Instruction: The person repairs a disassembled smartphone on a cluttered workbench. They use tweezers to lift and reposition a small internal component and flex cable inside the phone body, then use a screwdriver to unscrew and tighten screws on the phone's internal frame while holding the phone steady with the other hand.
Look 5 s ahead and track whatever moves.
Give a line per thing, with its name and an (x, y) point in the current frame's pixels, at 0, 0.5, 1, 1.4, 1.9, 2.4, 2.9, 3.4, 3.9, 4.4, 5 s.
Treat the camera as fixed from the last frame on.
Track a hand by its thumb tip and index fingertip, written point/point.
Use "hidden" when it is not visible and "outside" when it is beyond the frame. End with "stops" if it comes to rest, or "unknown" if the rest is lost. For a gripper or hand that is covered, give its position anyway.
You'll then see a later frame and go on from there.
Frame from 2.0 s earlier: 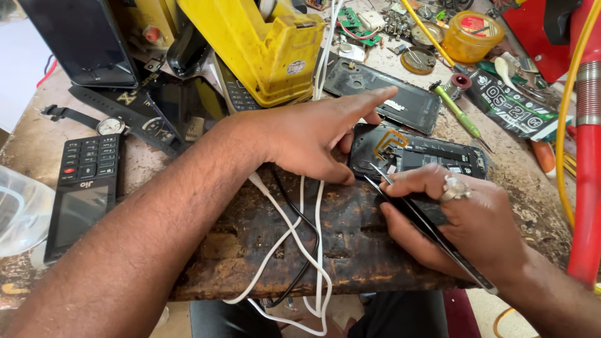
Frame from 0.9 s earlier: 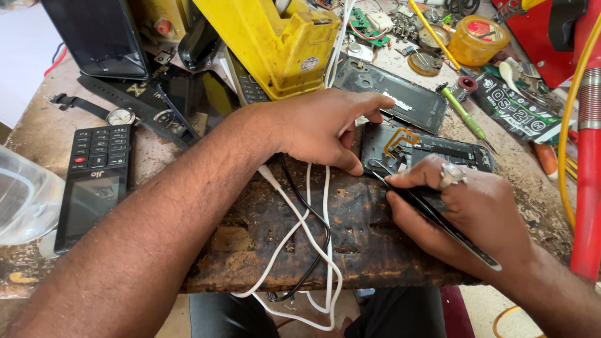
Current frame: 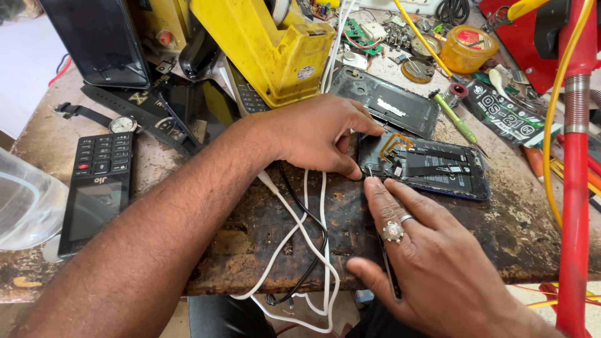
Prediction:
black metal tweezers: (383, 244) (455, 213) (452, 213) (472, 206) (594, 151) (539, 174) (525, 186) (484, 196) (463, 198) (599, 172) (527, 112)
black inner phone cover with orange flex cable: (381, 153) (421, 128) (420, 125) (411, 117) (413, 112) (407, 115) (404, 113) (405, 111) (400, 111) (401, 113) (409, 112)
left hand: (353, 178)/(381, 133) (398, 158)/(425, 83) (402, 153)/(422, 95) (403, 150)/(430, 75) (413, 127)/(423, 75) (409, 128)/(418, 87) (403, 122)/(423, 96) (409, 111)/(431, 90) (406, 113)/(424, 91) (399, 120)/(422, 94) (395, 119)/(422, 24)
right hand: (353, 260)/(377, 179) (429, 219)/(446, 141) (424, 211)/(443, 125) (444, 214)/(438, 146) (555, 162)/(545, 130) (480, 167)/(497, 144) (469, 172)/(472, 158) (453, 189)/(451, 159) (466, 225)/(433, 163) (520, 133)/(522, 108) (448, 143)/(476, 98)

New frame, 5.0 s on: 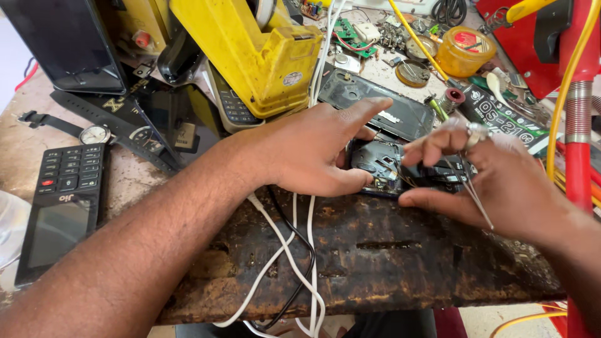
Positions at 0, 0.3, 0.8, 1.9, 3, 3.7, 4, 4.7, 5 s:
black metal tweezers: (467, 178) (474, 156) (471, 111) (449, 136) (410, 164) (431, 158) (513, 158) (474, 220) (468, 236)
black inner phone cover with orange flex cable: (376, 161) (374, 159) (373, 158) (372, 160) (368, 160) (372, 161) (366, 164) stops
left hand: (358, 180)/(382, 93) (357, 181)/(381, 91) (357, 181)/(382, 90) (357, 182)/(380, 90) (357, 184)/(372, 81) (362, 184)/(398, 97) (363, 187)/(382, 164) (350, 193)/(378, 169) (354, 194)/(383, 168)
right hand: (405, 198)/(426, 162) (425, 156)/(443, 144) (430, 134)/(440, 114) (416, 150)/(416, 145) (386, 163)/(390, 151) (396, 150)/(400, 135) (484, 151)/(459, 128) (419, 211)/(429, 193) (415, 220)/(428, 206)

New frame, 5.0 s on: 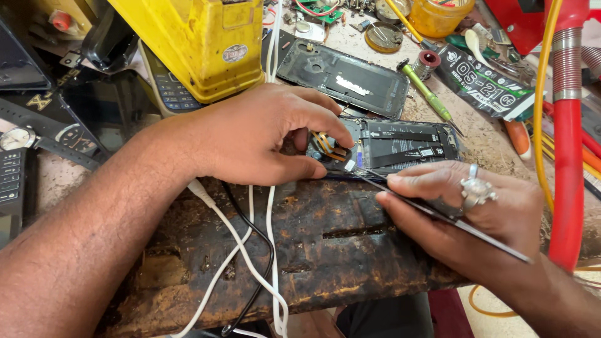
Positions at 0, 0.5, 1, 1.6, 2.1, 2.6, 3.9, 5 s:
black metal tweezers: (441, 216) (426, 235) (419, 240) (412, 241) (413, 237) (420, 134) (384, 85) (397, 81)
black inner phone cover with orange flex cable: (332, 148) (333, 145) (329, 150) (324, 156) (321, 150) (325, 146) (327, 134) (335, 139)
left hand: (319, 178)/(349, 147) (322, 173)/(354, 137) (310, 174)/(357, 124) (332, 186)/(341, 166) (332, 187)/(339, 132) (334, 183)/(361, 96) (334, 183)/(362, 61) (342, 181)/(366, 68)
right hand: (386, 203)/(398, 186) (388, 219)/(386, 201) (383, 217)/(381, 204) (379, 216)/(378, 207) (373, 210)/(379, 201) (414, 141)/(400, 136) (373, 131)/(361, 135) (381, 130)/(368, 133)

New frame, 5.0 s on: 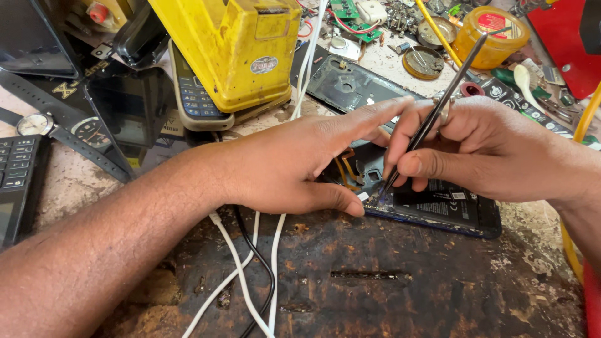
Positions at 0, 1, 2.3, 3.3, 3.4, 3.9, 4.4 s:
black metal tweezers: (436, 113) (456, 117) (484, 102) (472, 107) (465, 113) (458, 128) (458, 134)
black inner phone cover with orange flex cable: (357, 169) (364, 158) (368, 121) (356, 135) (351, 139) (349, 162) (357, 169)
left hand: (359, 217)/(403, 95) (367, 208)/(405, 72) (376, 181)/(373, 97) (373, 183)/(384, 97) (369, 194)/(386, 107) (372, 196)/(386, 158) (371, 193)/(393, 162)
right hand: (410, 164)/(395, 164) (437, 146)/(420, 147) (436, 126)/(429, 121) (426, 134)/(424, 138) (420, 137)/(420, 145) (417, 155)/(420, 162) (416, 167)/(416, 168)

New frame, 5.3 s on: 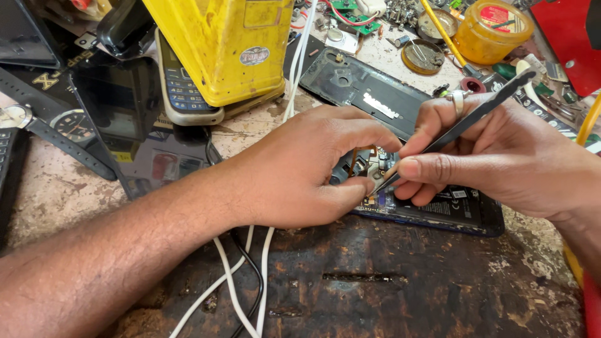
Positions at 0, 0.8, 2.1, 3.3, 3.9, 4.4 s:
black metal tweezers: (453, 133) (463, 101) (419, 100) (470, 75) (478, 79) (472, 74)
black inner phone cover with orange flex cable: (347, 168) (355, 163) (355, 170) (381, 119) (388, 110) (391, 119)
left hand: (363, 188)/(391, 149) (370, 191)/(396, 130) (347, 218)/(384, 120) (386, 168)/(382, 62) (390, 171)/(378, 131) (389, 181)/(399, 73)
right hand: (416, 162)/(416, 162) (446, 144)/(424, 132) (402, 161)/(386, 133) (429, 146)/(444, 120) (433, 138)/(453, 111) (423, 145)/(446, 115)

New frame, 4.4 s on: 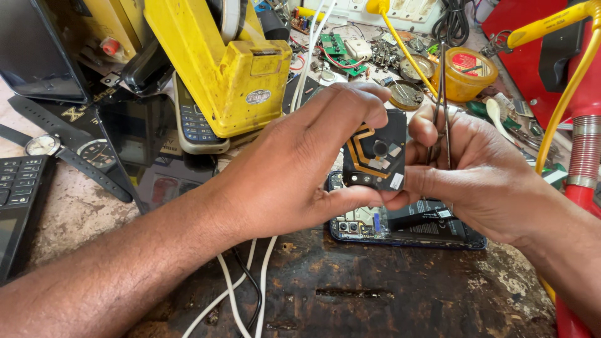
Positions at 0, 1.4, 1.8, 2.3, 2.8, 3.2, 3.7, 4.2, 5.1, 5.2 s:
black metal tweezers: (442, 113) (448, 109) (438, 112) (439, 106) (449, 98) (440, 108) (450, 99) (429, 118) (409, 164) (409, 165)
black inner phone cover with orange flex cable: (375, 150) (351, 154) (353, 146) (368, 128) (347, 130) (347, 139) (348, 134) (337, 149) (335, 208) (336, 207)
left hand: (374, 204)/(377, 115) (361, 163)/(364, 133) (358, 165)/(365, 142) (349, 134)/(370, 116) (359, 137)/(359, 98) (366, 154)/(369, 106) (361, 147)/(363, 104) (355, 156)/(356, 104) (351, 234)/(372, 220) (353, 231)/(370, 222)
right hand: (405, 173)/(424, 147) (404, 168)/(426, 151) (387, 164)/(418, 147) (393, 141)/(426, 138) (394, 151)/(426, 133) (392, 159)/(422, 143) (405, 157)/(431, 138) (391, 175)/(416, 155) (390, 224)/(419, 199) (390, 228)/(417, 200)

